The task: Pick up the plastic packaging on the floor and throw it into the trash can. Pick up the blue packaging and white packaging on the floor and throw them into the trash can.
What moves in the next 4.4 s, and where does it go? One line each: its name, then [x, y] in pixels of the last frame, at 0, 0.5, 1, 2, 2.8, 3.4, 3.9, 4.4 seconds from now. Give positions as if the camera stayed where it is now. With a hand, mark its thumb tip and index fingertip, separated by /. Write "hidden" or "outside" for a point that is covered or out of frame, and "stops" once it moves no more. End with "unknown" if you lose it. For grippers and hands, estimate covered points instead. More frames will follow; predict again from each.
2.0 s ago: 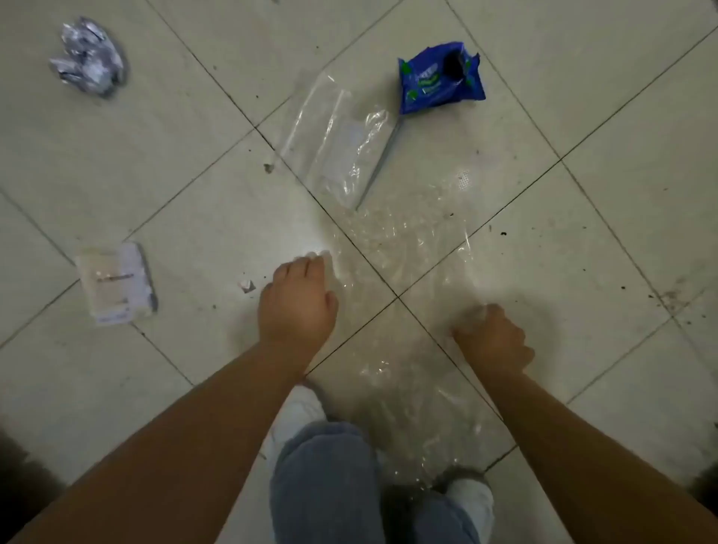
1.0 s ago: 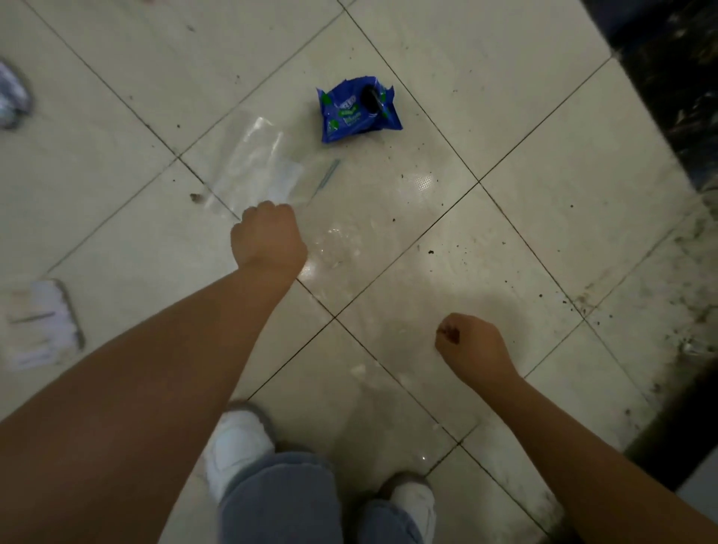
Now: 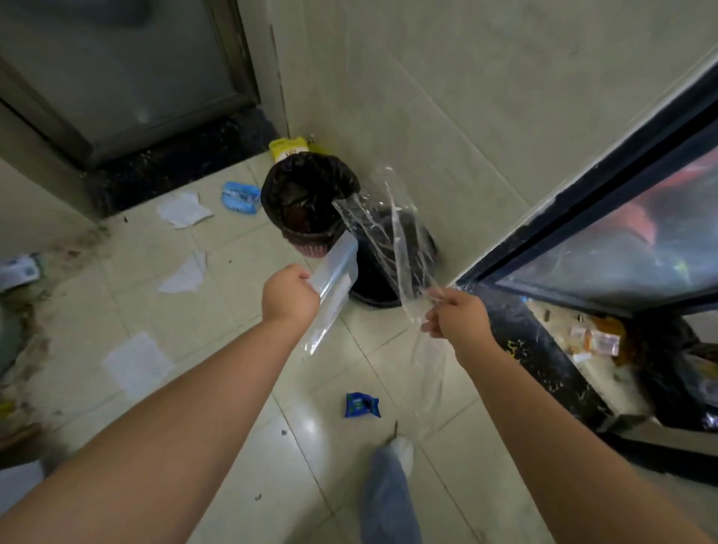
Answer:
small clear zip bag: [331, 288] [345, 180] [343, 212] hidden hidden hidden hidden hidden
large clear plastic bag: [402, 264] [406, 219] [373, 220] [373, 262] stops
dark blue wrapper: [361, 405] [361, 405] [361, 405] [361, 405] [361, 405] [340, 390] [248, 419] [249, 414]
white and beige wrapper: [194, 485] [194, 485] [194, 485] [194, 485] [194, 485] [194, 485] [191, 484] [209, 452]
left hand: [299, 287]/[306, 277] [318, 203]/[322, 199] [358, 235]/[363, 241] [339, 268]/[337, 258] [268, 505]/[248, 488] [275, 453]/[261, 446] [206, 479]/[200, 482] [225, 482]/[222, 476]
right hand: [440, 315]/[425, 296] [427, 253]/[432, 246] [388, 242]/[375, 247] [373, 254]/[370, 251] [338, 429]/[340, 408] [336, 406]/[332, 384] [248, 431]/[252, 428] [247, 424]/[258, 426]

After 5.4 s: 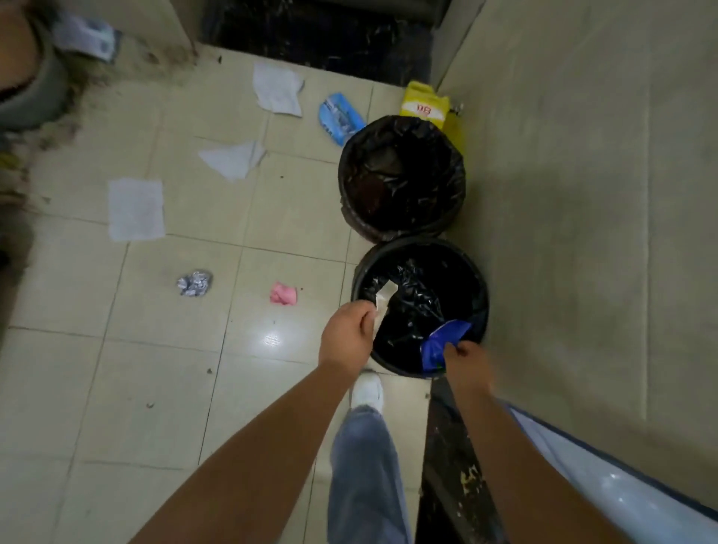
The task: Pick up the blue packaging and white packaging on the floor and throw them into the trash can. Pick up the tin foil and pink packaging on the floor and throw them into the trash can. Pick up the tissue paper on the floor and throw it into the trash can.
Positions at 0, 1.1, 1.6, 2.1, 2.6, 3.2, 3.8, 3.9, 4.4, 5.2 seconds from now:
dark blue wrapper: [444, 342] [423, 298] stops
crumpled tin foil ball: [194, 283] [194, 283] [194, 283] [230, 255] [269, 224] [415, 276] hidden hidden hidden hidden
pink wrapper: [283, 294] [283, 294] [283, 294] [293, 264] [305, 231] [457, 320] [414, 318] stops
left hand: [364, 308]/[366, 319] [112, 275]/[111, 243] [140, 291]/[145, 272] [199, 290]/[204, 273] [262, 231]/[265, 213] [407, 280]/[417, 256] [235, 185]/[237, 165] [190, 178]/[188, 158] outside [88, 161]/[89, 156]
right hand: [452, 347]/[451, 368] [221, 258]/[244, 227] [215, 297]/[231, 292] [275, 299]/[270, 295] [292, 221]/[294, 218] [432, 302]/[456, 307] [264, 183]/[275, 161] [225, 183]/[236, 161] [53, 147]/[83, 133] [190, 135]/[200, 135]

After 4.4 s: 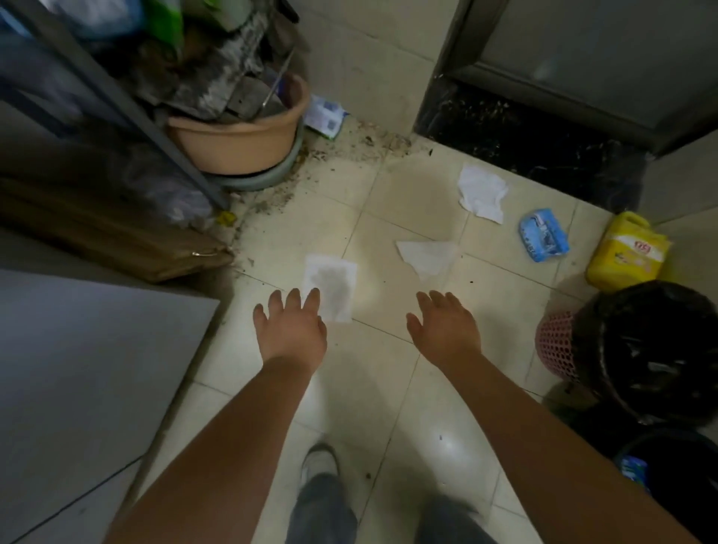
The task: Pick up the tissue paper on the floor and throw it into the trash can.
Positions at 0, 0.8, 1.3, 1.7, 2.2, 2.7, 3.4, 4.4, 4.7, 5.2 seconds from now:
square white tissue: [331, 287] [331, 287] [327, 285] [415, 233] [618, 219] outside [652, 468] [696, 490] [659, 480] [650, 465]
triangular white tissue: [427, 257] [427, 257] [415, 261] [432, 243] [620, 312] outside [651, 494] stops
left hand: [316, 312]/[311, 280] [330, 255]/[325, 246] [340, 283]/[343, 277] [396, 211]/[394, 216] [668, 237]/[644, 243] outside [700, 456]/[689, 434] outside [711, 500]/[714, 485] outside
right hand: [409, 313]/[418, 288] [427, 246]/[427, 242] [427, 262]/[425, 257] [452, 248]/[454, 249] outside/[705, 295] outside outside outside outside outside

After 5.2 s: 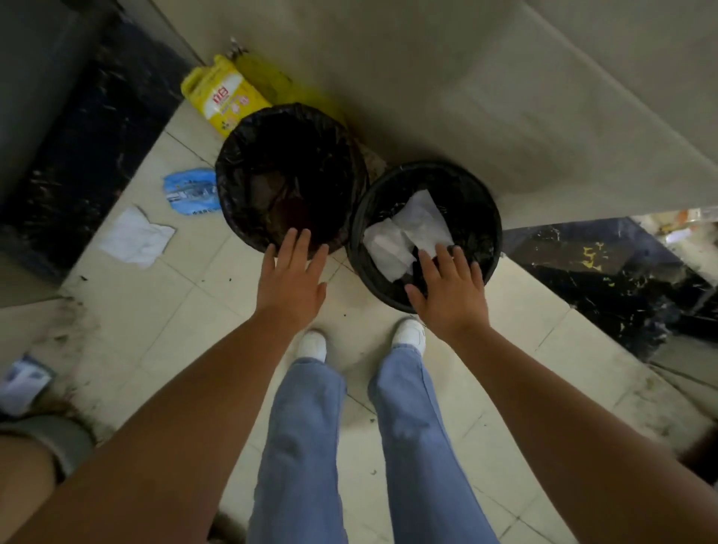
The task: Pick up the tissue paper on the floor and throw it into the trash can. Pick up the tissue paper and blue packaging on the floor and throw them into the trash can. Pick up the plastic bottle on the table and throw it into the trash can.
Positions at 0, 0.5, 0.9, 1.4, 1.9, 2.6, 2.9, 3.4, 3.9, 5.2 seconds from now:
crumpled white tissue: [136, 237] [136, 237] [136, 237] [136, 237] [139, 242] [138, 247] [90, 194] [381, 192] [387, 246] [387, 246]
light blue packaging: [192, 191] [192, 191] [192, 191] [192, 191] [211, 188] [186, 228] [174, 185] [465, 238] [427, 236] [427, 236]
left hand: [325, 276]/[322, 232] [79, 251]/[61, 211] [36, 271]/[21, 246] [152, 264]/[147, 255] [155, 277]/[148, 270] [112, 276]/[107, 267] [29, 227]/[22, 218] [365, 200]/[369, 197] [370, 263]/[378, 238] unknown
right hand: [406, 280]/[421, 245] [95, 224]/[125, 185] [105, 231]/[119, 204] [196, 215]/[201, 205] [204, 213]/[208, 205] [176, 255]/[168, 249] [124, 213]/[129, 216] [449, 255]/[441, 272] [422, 287]/[426, 279] unknown

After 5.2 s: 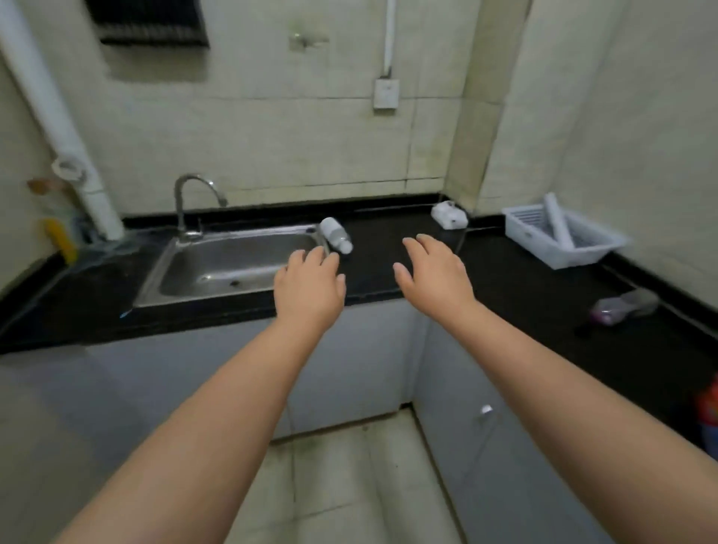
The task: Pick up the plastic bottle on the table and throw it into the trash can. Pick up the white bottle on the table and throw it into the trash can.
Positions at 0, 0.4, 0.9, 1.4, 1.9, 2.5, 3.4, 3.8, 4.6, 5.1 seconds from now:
small clear bottle with purple cap: [624, 306] [624, 306] [624, 306] [622, 309] outside hidden hidden hidden hidden hidden
large bottle with red and blue label: [709, 409] [709, 409] [709, 409] outside outside hidden hidden hidden hidden hidden
left hand: [339, 275]/[330, 256] [495, 235]/[492, 220] [643, 284]/[646, 277] [628, 314]/[619, 300] outside unknown
right hand: [397, 263]/[406, 235] [576, 247]/[592, 236] outside [698, 393]/outside outside unknown

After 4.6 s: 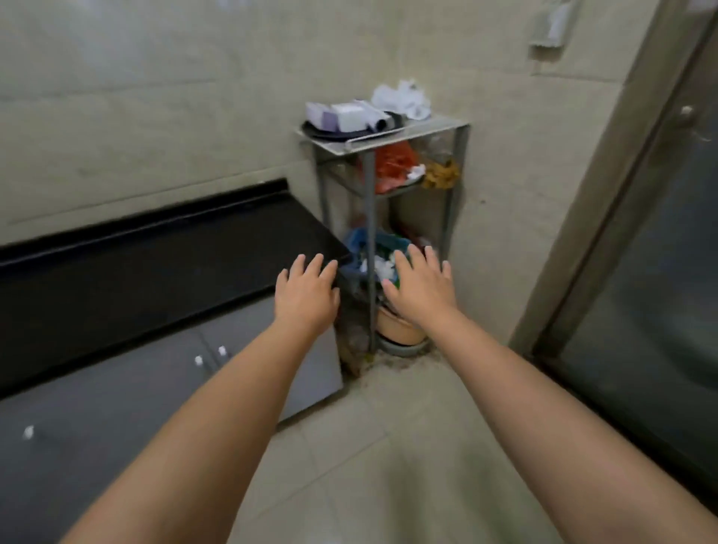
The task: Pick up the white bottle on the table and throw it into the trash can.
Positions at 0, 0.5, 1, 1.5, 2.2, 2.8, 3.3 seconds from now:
white bottle: hidden outside outside outside outside [470, 423] outside
left hand: [337, 284]/[333, 254] outside unknown
right hand: [383, 278]/[397, 248] outside outside outside outside [440, 429]/[493, 442] outside

